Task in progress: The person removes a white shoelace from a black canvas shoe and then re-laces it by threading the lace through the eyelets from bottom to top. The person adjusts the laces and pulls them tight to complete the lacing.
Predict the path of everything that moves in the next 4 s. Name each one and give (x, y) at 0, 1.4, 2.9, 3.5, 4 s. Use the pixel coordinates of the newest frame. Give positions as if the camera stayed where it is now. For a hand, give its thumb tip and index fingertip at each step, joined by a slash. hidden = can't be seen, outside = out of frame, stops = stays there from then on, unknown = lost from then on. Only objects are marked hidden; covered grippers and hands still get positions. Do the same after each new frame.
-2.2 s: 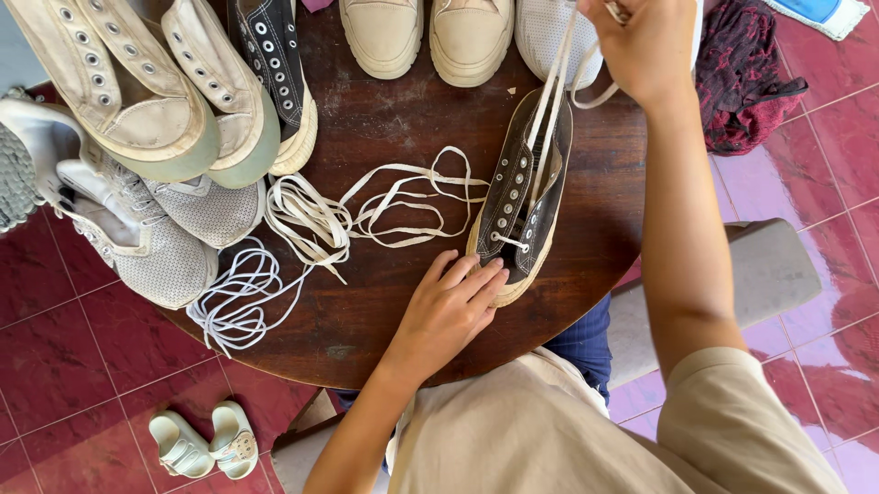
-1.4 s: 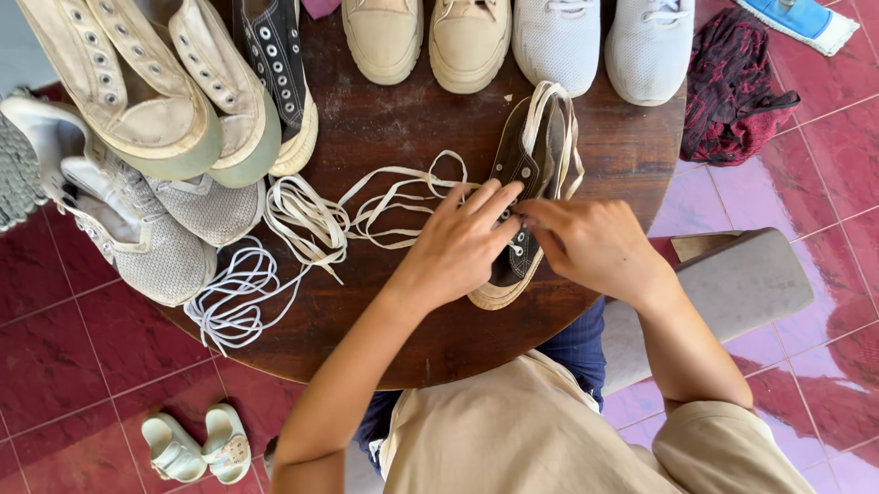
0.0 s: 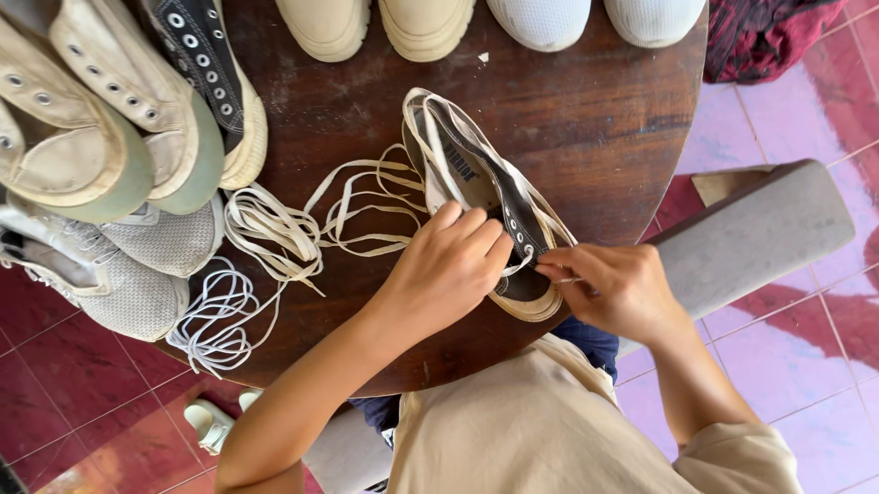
flat white shoelace: (505, 172) (496, 172) stops
left hand: (489, 254)/(487, 257) (516, 259)/(511, 244) (506, 260)/(504, 266) (509, 260)/(506, 268) (506, 271)/(506, 265)

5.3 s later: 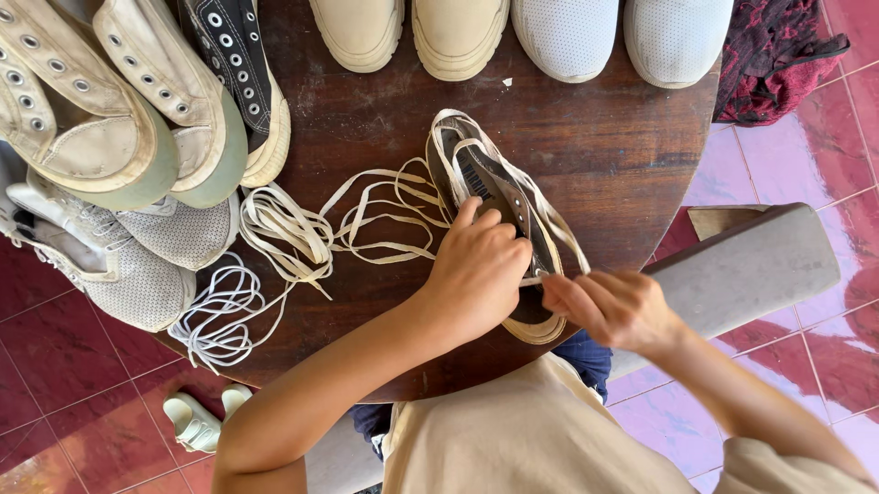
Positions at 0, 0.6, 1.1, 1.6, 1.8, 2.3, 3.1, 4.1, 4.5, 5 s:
black canvas shoe: (494, 226) (503, 225) (501, 223) (502, 226) (503, 226) (502, 227) (499, 253) (477, 249) stops
flat white shoelace: (515, 178) (518, 183) (516, 180) (516, 184) (517, 185) (516, 184) (478, 159) (462, 71) (468, 75) (466, 127)
left hand: (506, 267)/(510, 265) (528, 250)/(521, 253) (519, 273)/(510, 282) (521, 268)/(521, 279) (522, 269)/(520, 277) (527, 271)/(515, 266) (502, 239)/(472, 235) (474, 137)/(472, 131) (475, 127)/(476, 125) (416, 143)/(489, 160)
right hand: (546, 299)/(552, 276) (556, 276)/(565, 273) (554, 277)/(555, 266) (556, 284)/(561, 280) (553, 285)/(559, 283) (567, 279)/(567, 253) (484, 158)/(497, 133) outside (484, 135)/(507, 119) (510, 209)/(494, 222)

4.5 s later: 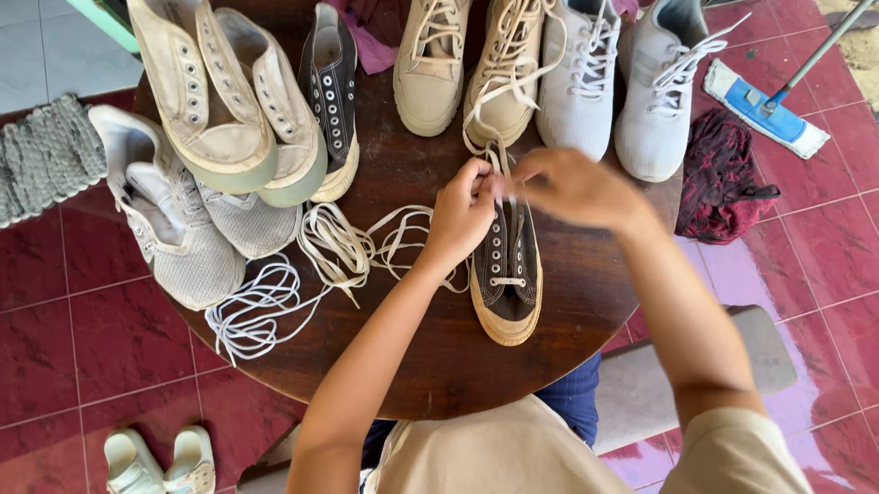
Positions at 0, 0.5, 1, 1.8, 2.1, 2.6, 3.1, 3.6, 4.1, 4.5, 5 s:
black canvas shoe: (504, 247) (504, 247) (504, 247) (501, 227) (500, 225) (500, 223) (501, 221) (511, 220) stops
flat white shoelace: (497, 137) (505, 154) (462, 311) (511, 292) (512, 290) (511, 290) (511, 292) (508, 265) (519, 245) (519, 210) (511, 206)
left hand: (495, 176)/(495, 175) (472, 156)/(518, 178) (347, 163)/(377, 177) (487, 276)/(481, 283) (484, 276)/(476, 283) (480, 276)/(475, 283) (485, 273)/(479, 282) (473, 273)/(476, 299) (416, 236)/(445, 236) (458, 246)/(475, 237) (537, 307)/(489, 275)
right hand: (507, 174)/(522, 170) (528, 216)/(514, 230) (517, 368)/(517, 373) (514, 248)/(506, 233) (509, 261)/(502, 250) (506, 262)/(498, 250) (505, 265)/(499, 253) (528, 235)/(529, 229) (609, 136)/(596, 143) outside/(602, 17) (528, 245)/(524, 232)

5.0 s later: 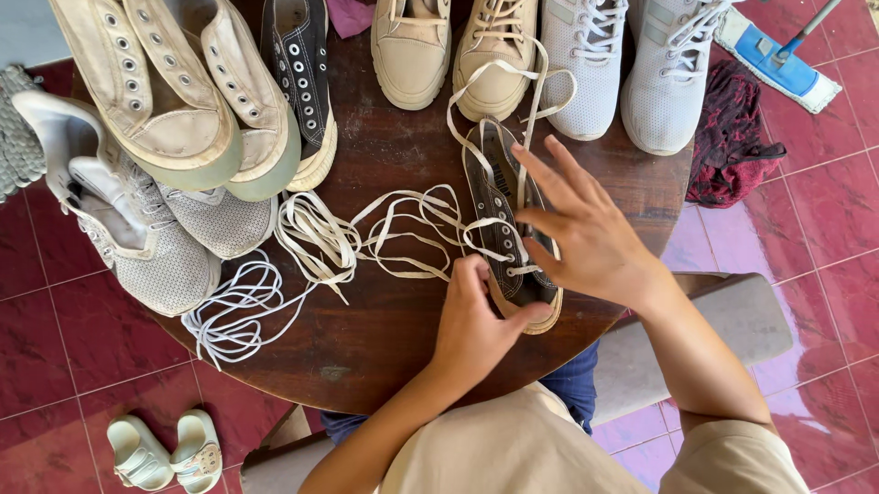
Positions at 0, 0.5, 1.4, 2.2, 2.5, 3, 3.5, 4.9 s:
black canvas shoe: (511, 226) (517, 231) (531, 227) (533, 229) (526, 230) (530, 233) (530, 233) (537, 221)
flat white shoelace: (511, 199) (505, 247) (535, 185) (525, 183) (534, 165) (543, 169) (575, 183) (565, 261)
left hand: (539, 306)/(488, 272) (516, 293)/(472, 244) (522, 286)/(496, 236) (511, 261)/(513, 236) (518, 247)/(506, 234) (519, 216)/(512, 221) (578, 174)/(608, 192) (521, 252)/(524, 240)
right hand: (530, 242)/(526, 228) (528, 268)/(528, 265) (566, 114)/(570, 104) (507, 169)/(511, 166) (548, 138)/(539, 143) (576, 146)/(576, 137) (622, 268)/(627, 255) (574, 247)/(579, 233)

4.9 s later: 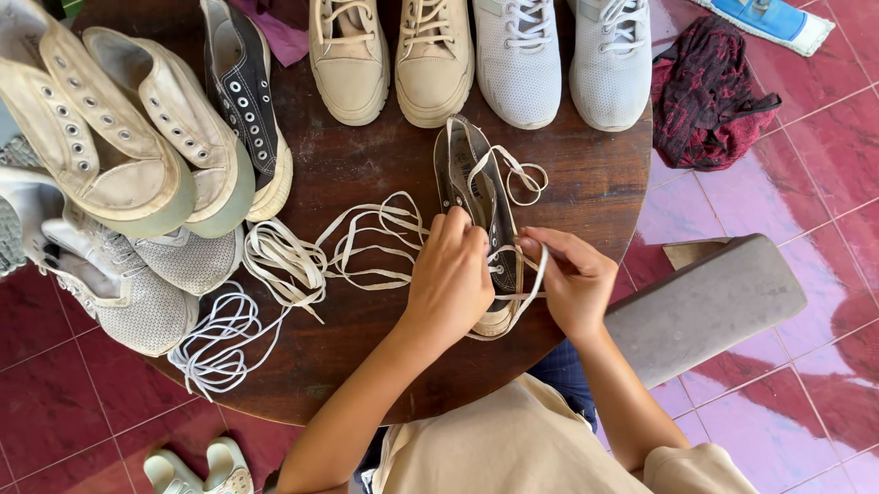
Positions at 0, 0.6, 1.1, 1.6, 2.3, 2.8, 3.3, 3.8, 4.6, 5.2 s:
black canvas shoe: (481, 226) (480, 225) (473, 225) (473, 228) (464, 227) (465, 238) stops
flat white shoelace: (519, 261) (512, 269) (489, 251) (505, 258) (439, 234) (434, 232) (527, 172) (502, 191) (503, 216) (539, 265)
left hand: (476, 257)/(476, 245) (480, 263)/(487, 257) (342, 224)/(348, 198) (472, 251)/(482, 237) (296, 167)/(296, 164) (340, 162)/(340, 149) (516, 129)/(521, 69) (478, 215)/(475, 210) (502, 264)/(498, 232) (466, 299)/(456, 285)
right hand: (527, 245)/(529, 231) (509, 258)/(512, 246) (576, 236)/(564, 247) (581, 232)/(565, 242) (505, 255)/(500, 238) (518, 176)/(508, 159) (511, 148)/(507, 140) (521, 95)/(498, 101) (525, 236)/(534, 211) (656, 189)/(659, 165)

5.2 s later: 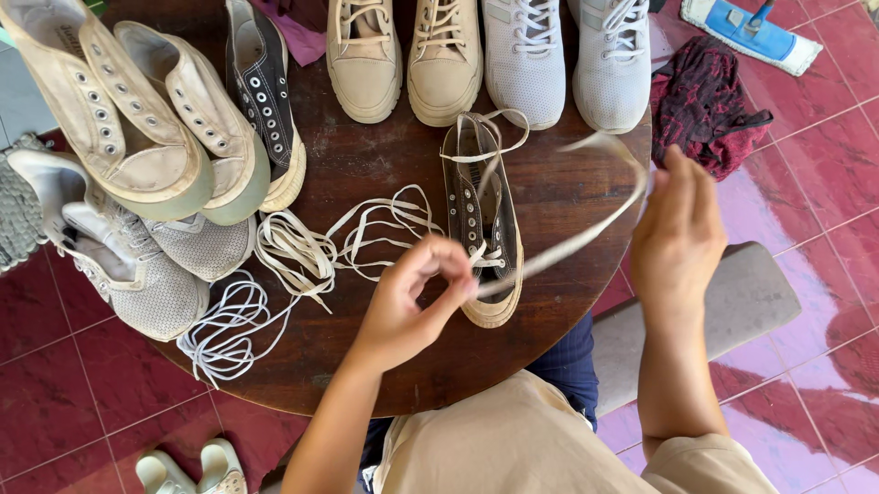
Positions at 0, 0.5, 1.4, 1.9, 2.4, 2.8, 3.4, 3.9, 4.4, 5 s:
flat white shoelace: (549, 254) (515, 264) (516, 287) (539, 301) (532, 277) (509, 238) (498, 237) (460, 224) (454, 227) (468, 238)
left hand: (478, 285)/(469, 271) (503, 286)/(498, 272) (443, 321)/(439, 316) (476, 248)/(486, 223) (487, 245)/(493, 229) (432, 238)/(443, 211) (470, 236)/(448, 222) (353, 201)/(353, 197) (379, 217)/(369, 185) (439, 244)/(440, 228)
right hand: (662, 182)/(665, 159) (555, 272)/(556, 244) (641, 189)/(635, 206) (554, 243)/(550, 234) (514, 241)/(515, 230) (582, 218)/(561, 226) (565, 217)/(553, 222) (509, 241)/(508, 226) (508, 239)/(505, 231) (522, 237)/(493, 216)

